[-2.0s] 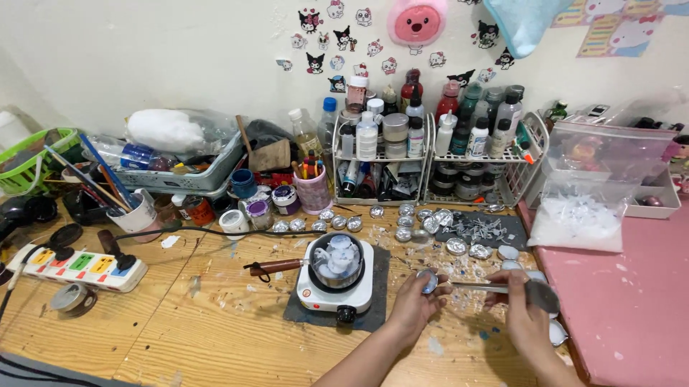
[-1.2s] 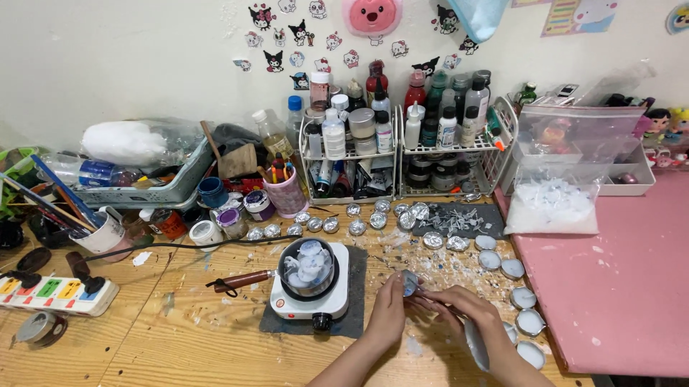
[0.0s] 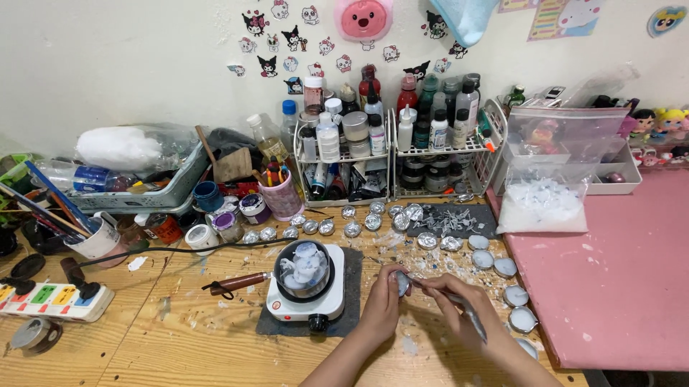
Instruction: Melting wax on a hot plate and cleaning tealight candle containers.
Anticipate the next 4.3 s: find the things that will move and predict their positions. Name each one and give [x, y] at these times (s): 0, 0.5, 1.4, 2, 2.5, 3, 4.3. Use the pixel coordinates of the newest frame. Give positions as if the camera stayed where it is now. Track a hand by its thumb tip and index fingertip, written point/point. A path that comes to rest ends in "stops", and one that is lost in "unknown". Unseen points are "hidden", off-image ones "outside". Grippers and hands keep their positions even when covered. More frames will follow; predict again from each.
metal spoon: [461, 303] [458, 289] [458, 317] [449, 313] [465, 303] [465, 301] [449, 313]
left hand: [395, 276]/[404, 272] [392, 274]/[404, 272] [384, 268]/[402, 271] [393, 271]/[402, 258] [399, 278]/[408, 256] [411, 289]/[402, 264] [381, 265]/[402, 259]
right hand: [434, 297]/[423, 283] [439, 283]/[429, 282] [431, 315]/[421, 296] [434, 304]/[424, 285] [441, 293]/[431, 279] [449, 289]/[434, 287] [432, 307]/[425, 289]

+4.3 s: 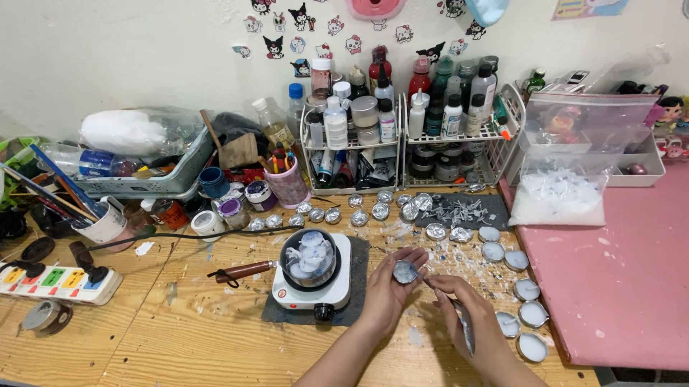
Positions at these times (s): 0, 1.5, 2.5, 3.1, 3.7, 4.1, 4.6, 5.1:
metal spoon: [456, 306] [466, 299] [466, 282] [469, 278] [463, 292] [471, 289] [489, 279] [492, 279]
left hand: [388, 257]/[410, 251] [403, 259]/[419, 255] [397, 262]/[414, 264] [396, 260]/[414, 267] [390, 259]/[408, 264] [391, 257]/[411, 259] [417, 268]/[416, 261] [422, 271]/[414, 266]
right hand: [439, 300]/[433, 282] [448, 292]/[440, 274] [449, 277]/[444, 281] [456, 272]/[452, 281] [447, 286]/[440, 287] [456, 283]/[448, 287] [478, 270]/[469, 273] [483, 270]/[471, 274]

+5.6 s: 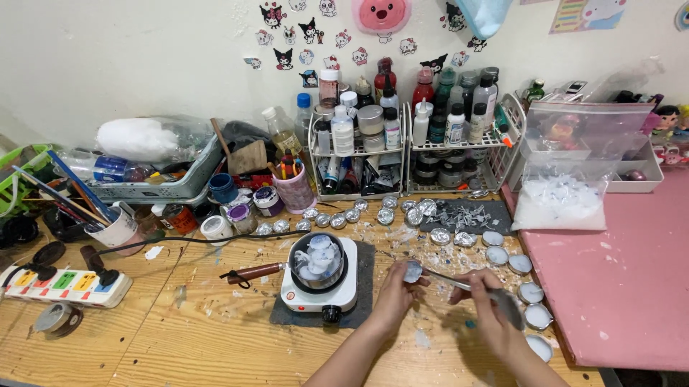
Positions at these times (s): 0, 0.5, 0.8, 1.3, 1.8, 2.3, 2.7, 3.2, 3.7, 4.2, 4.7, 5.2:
metal spoon: [482, 290] [470, 304] [469, 298] [466, 300] [466, 290] [465, 292] [462, 294] [449, 297] [478, 291] [480, 289] [497, 282] [469, 301]
aluminium tealight cup with wax: [412, 272] [416, 272] [417, 271] [410, 271] [408, 275] [406, 274] [405, 273] [402, 271] [407, 264] [402, 266] [403, 275] [423, 288]
left hand: [409, 266]/[414, 262] [408, 263]/[424, 258] [408, 263]/[422, 256] [397, 263]/[417, 258] [396, 264]/[417, 267] [393, 263]/[416, 268] [391, 263]/[413, 268] [390, 271]/[409, 272] [394, 262]/[413, 260] [417, 269]/[413, 264] [423, 276]/[413, 266] [437, 295]/[432, 280]
right hand: [478, 278]/[462, 284] [453, 295]/[447, 283] [454, 293]/[447, 288] [452, 292]/[442, 289] [453, 283]/[444, 289] [457, 283]/[447, 289] [452, 283]/[442, 290] [444, 287]/[437, 293] [470, 280]/[459, 283] [471, 276]/[459, 283] [497, 271]/[482, 278] [446, 286]/[443, 297]

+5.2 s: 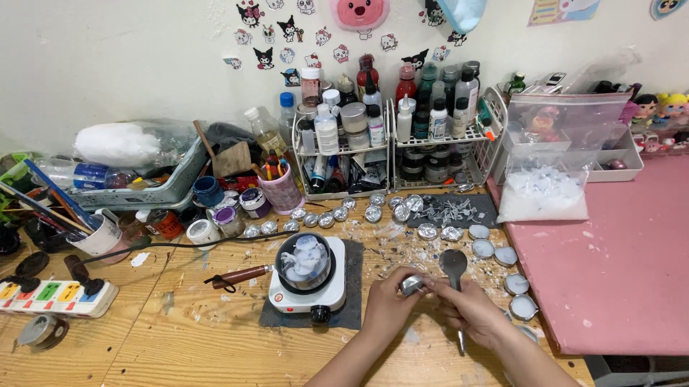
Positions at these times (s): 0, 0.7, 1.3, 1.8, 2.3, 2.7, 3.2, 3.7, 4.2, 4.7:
metal spoon: [458, 296] [355, 251] [427, 240] [399, 235] [314, 230] [367, 215] [457, 243] [479, 259] [457, 276] [453, 282]
aluminium tealight cup with wax: [411, 285] [404, 276] [399, 269] [366, 267] [345, 257] [326, 248] [420, 269] [410, 267] [402, 262] [401, 260]
left hand: [425, 291]/[420, 276] [418, 280]/[416, 278] [410, 275]/[408, 270] [382, 276]/[372, 265] [275, 249]/[279, 240] [328, 267]/[321, 232] [427, 286]/[420, 254] [422, 280]/[411, 254] [416, 274]/[408, 249] [389, 253]/[402, 243]
right hand: [434, 282]/[432, 292] [332, 262]/[334, 250] [409, 255]/[418, 254] [378, 262]/[377, 252] [303, 241]/[299, 227] [340, 236]/[357, 234] [437, 256]/[434, 255] [483, 240]/[458, 245] [436, 270]/[430, 262] [431, 275]/[421, 257]

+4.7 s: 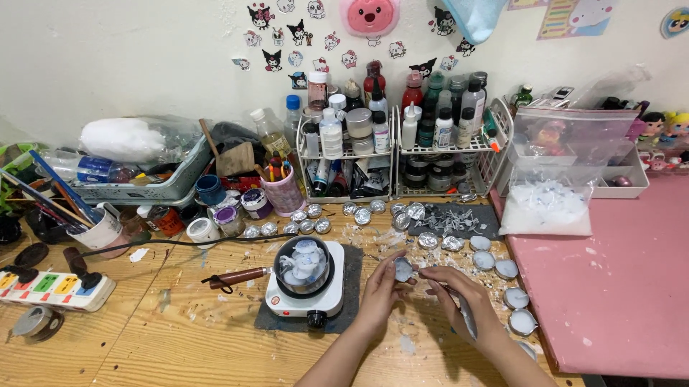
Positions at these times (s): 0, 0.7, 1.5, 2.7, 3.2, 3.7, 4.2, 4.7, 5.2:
metal spoon: [454, 296] [445, 293] [455, 281] [458, 279] [461, 281] [459, 281] [466, 294] [459, 287] [461, 282]
aluminium tealight cup with wax: [403, 270] [392, 279] [394, 285] [392, 281] [390, 289] [392, 287] [393, 275] [394, 292] [396, 292]
left hand: [391, 263]/[404, 252] [380, 269]/[400, 272] [385, 270]/[404, 280] [383, 264]/[407, 284] [380, 266]/[402, 282] [387, 265]/[402, 295] [379, 261]/[407, 268] [383, 270]/[401, 285] [389, 273]/[405, 290]
right hand: [433, 287]/[423, 269] [428, 289]/[419, 279] [441, 276]/[431, 279] [446, 274]/[435, 275] [446, 278]/[433, 280] [451, 276]/[437, 276] [445, 291]/[432, 280] [437, 286]/[427, 285] [449, 277]/[437, 281]

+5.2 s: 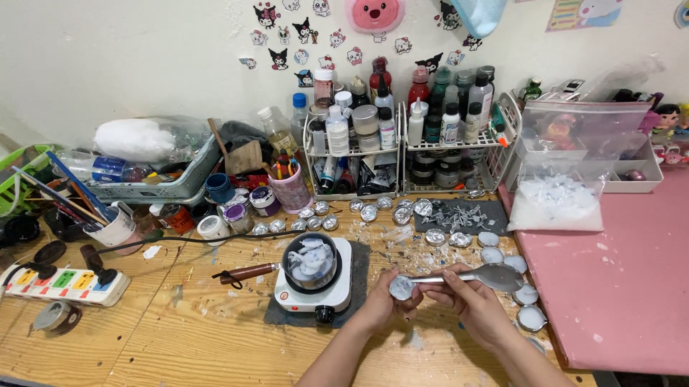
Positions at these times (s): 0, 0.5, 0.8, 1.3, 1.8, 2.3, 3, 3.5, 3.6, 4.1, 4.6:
metal spoon: [466, 277] [471, 281] [468, 275] [472, 287] [474, 293] [486, 275] [459, 270] [448, 274] [448, 271] [452, 267] [438, 268]
aluminium tealight cup with wax: [402, 287] [407, 281] [401, 286] [401, 287] [404, 288] [415, 283] [425, 275] [429, 278] stops
left hand: [395, 268]/[410, 285] [396, 268]/[415, 276] [391, 270]/[414, 280] [393, 268]/[415, 287] [396, 269]/[414, 291] [404, 269]/[425, 280] [430, 291]/[425, 260] [423, 289]/[425, 265] [425, 290]/[428, 266] [427, 289]/[430, 261] [428, 293]/[426, 267]
right hand: [454, 272]/[442, 276] [450, 279]/[439, 275] [454, 272]/[443, 274] [454, 283]/[443, 280] [452, 289]/[441, 287] [468, 273]/[456, 274] [433, 284]/[437, 278] [433, 292]/[440, 284] [433, 290]/[441, 287] [434, 284]/[437, 286] [434, 284]/[435, 296]

